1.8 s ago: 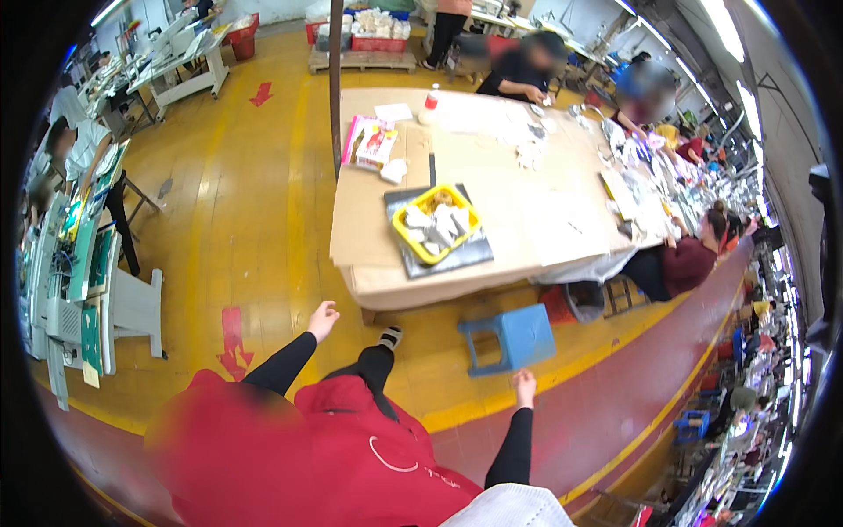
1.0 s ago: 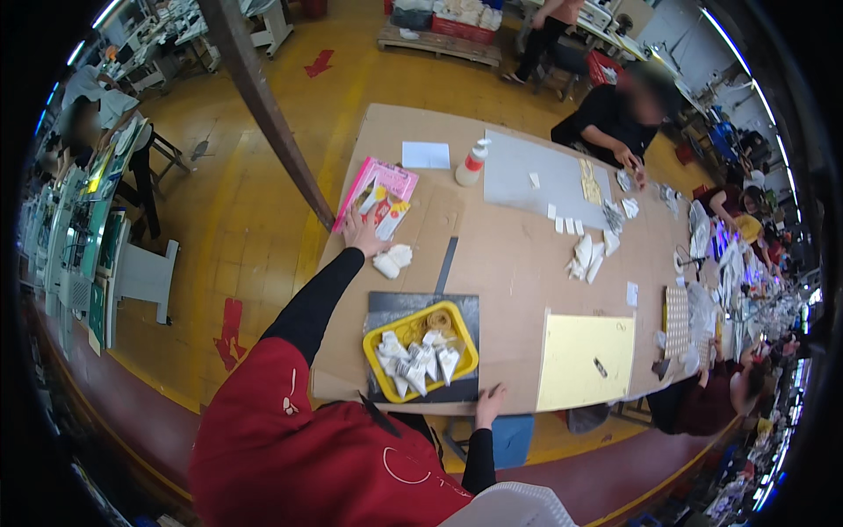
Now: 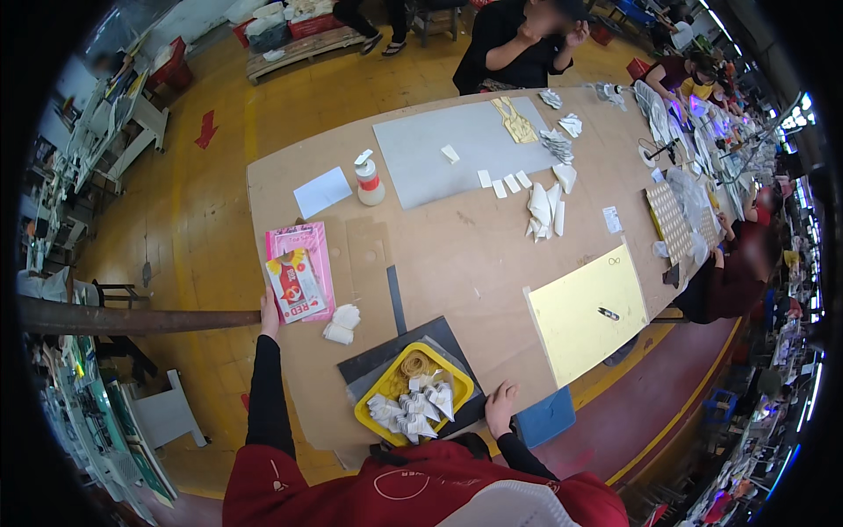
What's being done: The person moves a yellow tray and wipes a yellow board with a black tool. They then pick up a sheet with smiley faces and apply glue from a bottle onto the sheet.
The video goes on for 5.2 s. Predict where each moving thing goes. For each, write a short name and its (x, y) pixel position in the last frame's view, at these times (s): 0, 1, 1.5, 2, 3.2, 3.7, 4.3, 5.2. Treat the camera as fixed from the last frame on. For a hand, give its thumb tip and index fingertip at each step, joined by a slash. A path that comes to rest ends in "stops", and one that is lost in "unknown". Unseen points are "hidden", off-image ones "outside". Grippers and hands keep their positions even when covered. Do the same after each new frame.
red and white box: (295, 285) (295, 285) (323, 294) (303, 291) (291, 296) stops
pink plastic packet: (300, 263) (289, 299) (289, 299) (285, 296) (309, 306) stops
left hand: (269, 288)/(272, 288) (270, 329)/(264, 324) (337, 293)/(325, 285) (341, 293)/(312, 265) (380, 405)/(365, 392) (315, 400)/(305, 393) (319, 399)/(299, 390) (314, 400)/(291, 394)
right hand: (492, 395)/(509, 380) (498, 383)/(513, 371) (495, 382)/(511, 369) (491, 383)/(508, 370) (485, 348)/(476, 353) (487, 366)/(493, 365) (464, 377)/(479, 373) (462, 411)/(494, 398)

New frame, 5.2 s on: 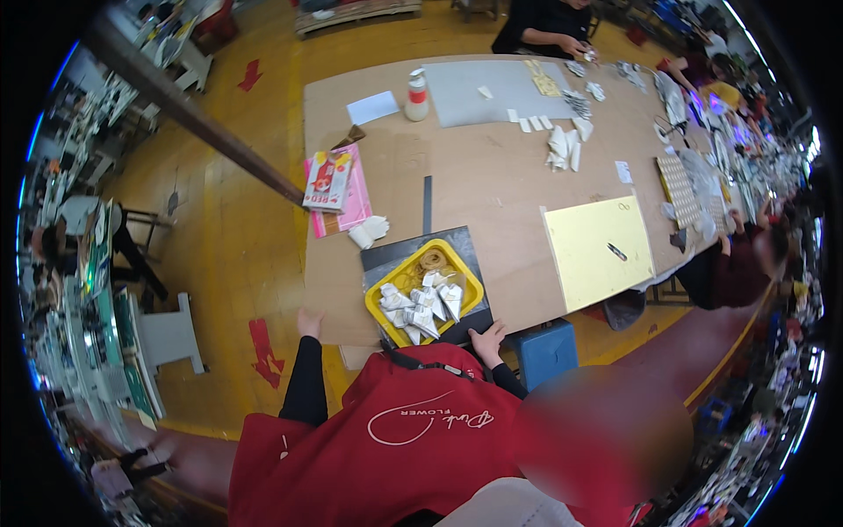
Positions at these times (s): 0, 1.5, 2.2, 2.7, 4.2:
yellow tray with white pieces: (424, 292) (424, 292) (431, 289) (422, 288) (397, 293)
black square mat: (425, 289) (425, 289) (431, 294) (424, 296) (402, 296)
left hand: (323, 310)/(301, 304) (328, 311)/(310, 297) (333, 315)/(308, 303) (341, 317)/(322, 309) (359, 253)/(350, 254)
right hand: (470, 330)/(501, 322) (489, 322)/(486, 328) (504, 306)/(500, 307) (480, 326)/(480, 335) (460, 313)/(469, 331)

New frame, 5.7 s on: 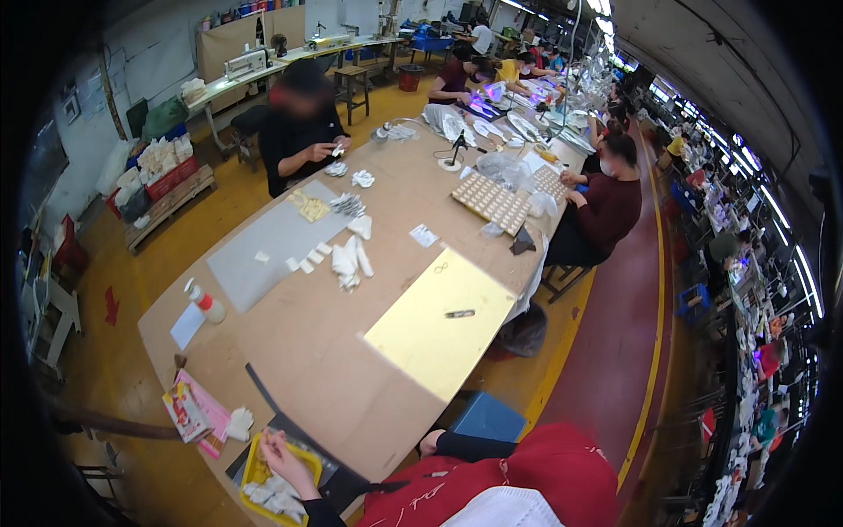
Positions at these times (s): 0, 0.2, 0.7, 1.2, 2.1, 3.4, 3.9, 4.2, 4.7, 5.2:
small thread snips: (460, 314) (460, 314) (460, 314) (460, 314) (458, 323) (331, 387) (362, 376) stops
left hand: (278, 436)/(270, 427) (379, 435)/(368, 422) (433, 416)/(421, 401) (455, 383)/(445, 371) (448, 350)/(449, 341) (323, 403)/(314, 405) (403, 331)/(396, 326) (415, 334)/(412, 328) (420, 335)/(420, 331) (420, 337)/(420, 334)
right hand: (421, 457)/(420, 449) (435, 432)/(431, 432) (524, 459)/(525, 456) (500, 376)/(499, 378) (466, 396)/(460, 387) (506, 376)/(486, 378) (448, 268)/(443, 261) (465, 257)/(464, 256) (509, 275)/(507, 271) (439, 267)/(441, 262)

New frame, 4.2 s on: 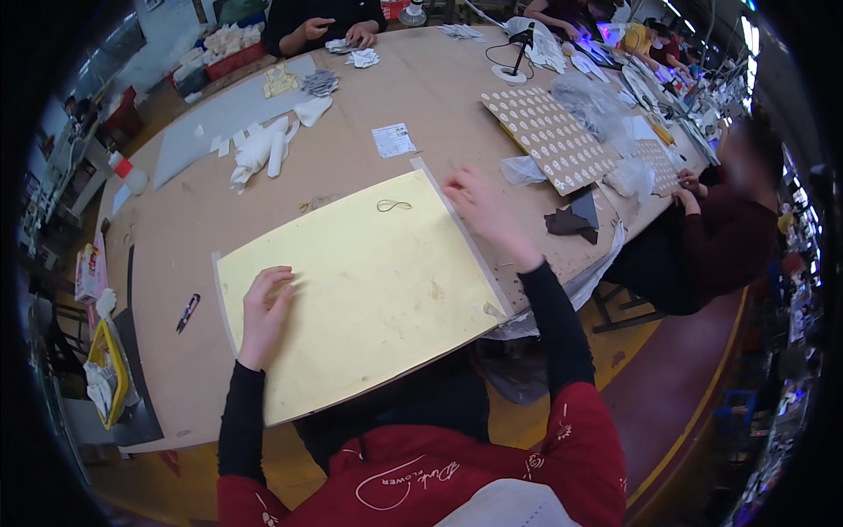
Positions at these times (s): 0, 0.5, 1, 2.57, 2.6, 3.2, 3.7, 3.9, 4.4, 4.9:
dark brown fabric scrap: (570, 225) (570, 225) (570, 225) (570, 225) (570, 225) (570, 225) (610, 301) (616, 307) hidden hidden
long black and brown strip tool: (584, 207) (584, 207) (584, 207) (584, 207) (584, 207) (584, 207) (584, 207) (584, 207) (581, 207) (593, 249)
left hand: (289, 289)/(290, 278) (297, 296)/(302, 290) (299, 299)/(302, 294) (306, 313)/(308, 300) (302, 320)/(304, 306) (308, 342)/(317, 331) (304, 338)/(312, 329) (312, 331)/(321, 322) (305, 315)/(313, 306) (315, 322)/(322, 316)
right hand: (445, 195)/(448, 194) (524, 267)/(525, 257) (399, 199)/(408, 192) (369, 205)/(358, 197) (391, 206)/(378, 196) (598, 270)/(606, 256) (607, 306)/(614, 297) (613, 309)/(622, 299) (568, 216)/(583, 205) (587, 288)/(598, 274)

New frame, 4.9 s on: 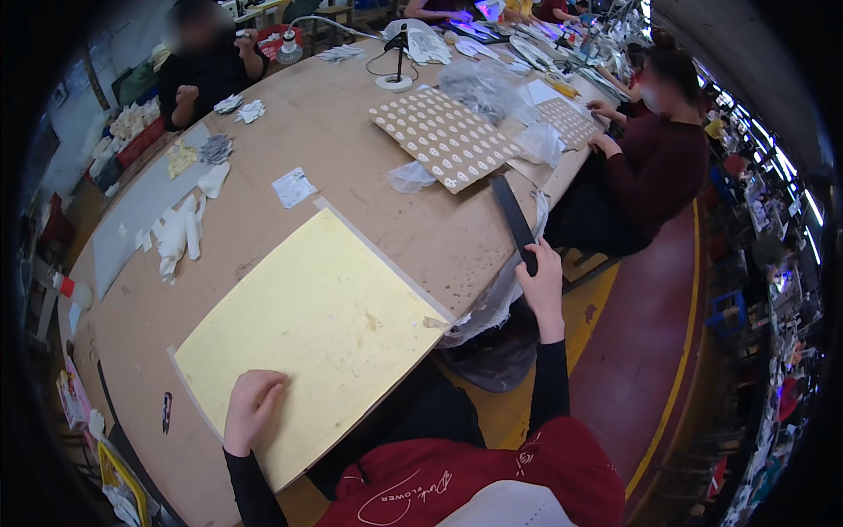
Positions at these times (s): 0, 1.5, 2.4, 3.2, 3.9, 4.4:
long black and brown strip tool: (515, 225) (548, 210) (542, 203) (533, 203) (549, 198) (556, 189)
right hand: (523, 264)/(529, 247) (597, 220)/(587, 213) (584, 220)/(573, 209) (575, 217)/(566, 208) (593, 213)/(581, 200) (599, 209)/(587, 192)

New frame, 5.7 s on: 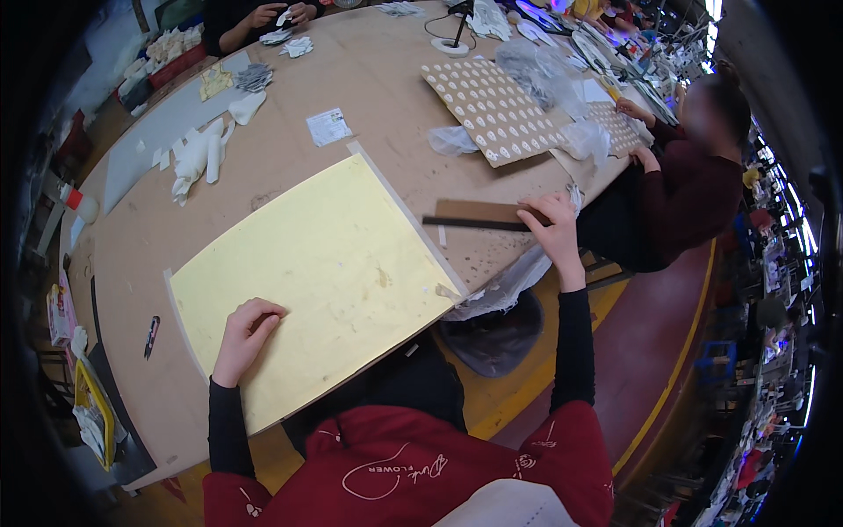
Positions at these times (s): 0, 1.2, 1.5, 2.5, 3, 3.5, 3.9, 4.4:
long black and brown strip tool: (485, 216) (308, 274) (294, 172) (392, 172) (355, 178) (472, 237) (397, 166) (497, 322)
left hand: (274, 320)/(278, 314) (329, 283)/(331, 268) (290, 178)/(285, 165) (374, 197)/(378, 183) (339, 199)/(341, 187) (484, 248)/(491, 229) (412, 167)/(415, 142) (500, 331)/(528, 326)
right hand: (525, 212)/(529, 207) (390, 386)/(382, 358) (422, 353)/(430, 340) (568, 276)/(571, 269) (478, 134)/(468, 134) (512, 128)/(503, 127) (509, 131)/(497, 128) (510, 140)/(498, 136)

